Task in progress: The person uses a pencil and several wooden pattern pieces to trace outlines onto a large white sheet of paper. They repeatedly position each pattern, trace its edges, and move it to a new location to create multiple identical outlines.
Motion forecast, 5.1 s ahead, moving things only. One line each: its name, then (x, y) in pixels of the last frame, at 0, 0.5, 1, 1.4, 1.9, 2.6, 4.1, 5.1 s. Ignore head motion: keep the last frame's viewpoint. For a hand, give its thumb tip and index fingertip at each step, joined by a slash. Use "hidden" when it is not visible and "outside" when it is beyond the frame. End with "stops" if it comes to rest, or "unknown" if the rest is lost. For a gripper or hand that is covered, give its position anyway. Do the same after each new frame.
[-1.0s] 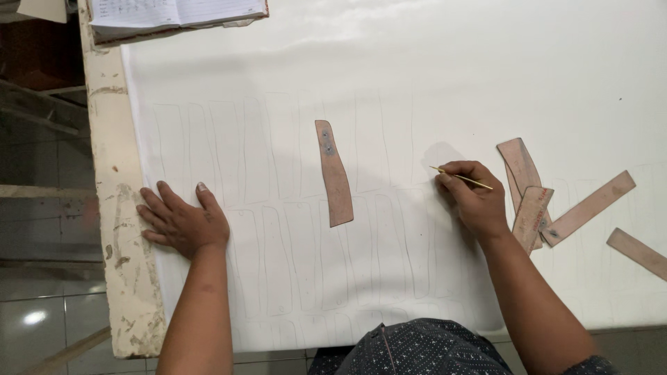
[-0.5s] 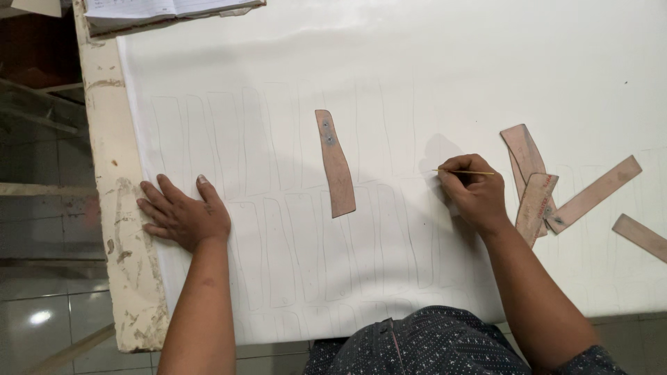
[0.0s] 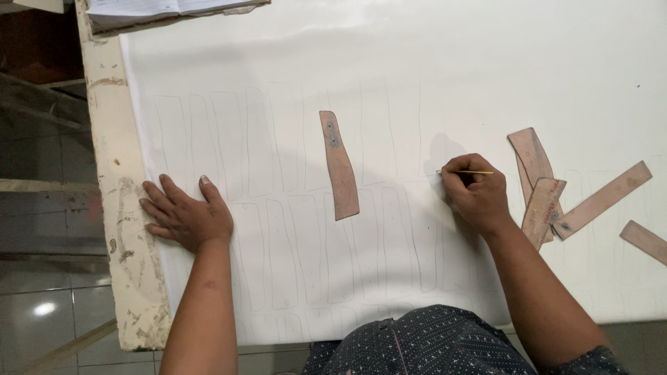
thin yellow pencil: (466, 172) (470, 150) (428, 70) (424, 70) (417, 162) (411, 175) (362, 71) (349, 175)
right hand: (445, 173)/(446, 171) (445, 151)/(448, 149) (403, 66)/(407, 65) (403, 66)/(406, 67) (398, 168)/(398, 166) (394, 178)/(393, 175) (349, 69)/(347, 69) (345, 182)/(341, 180)

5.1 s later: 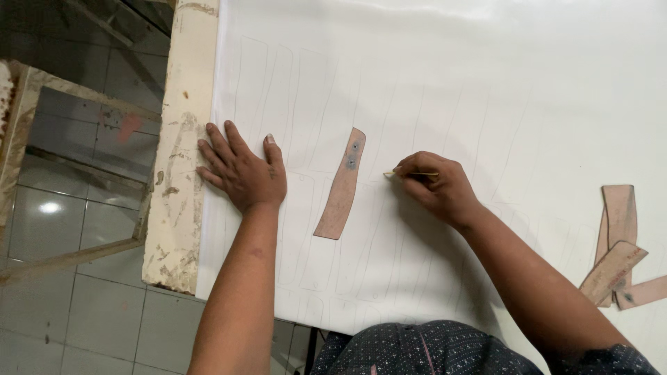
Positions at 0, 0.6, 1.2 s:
thin yellow pencil: (413, 174) (408, 62) (407, 60)
right hand: (406, 179)/(402, 176) (389, 62)/(392, 62) (388, 64)/(394, 67)

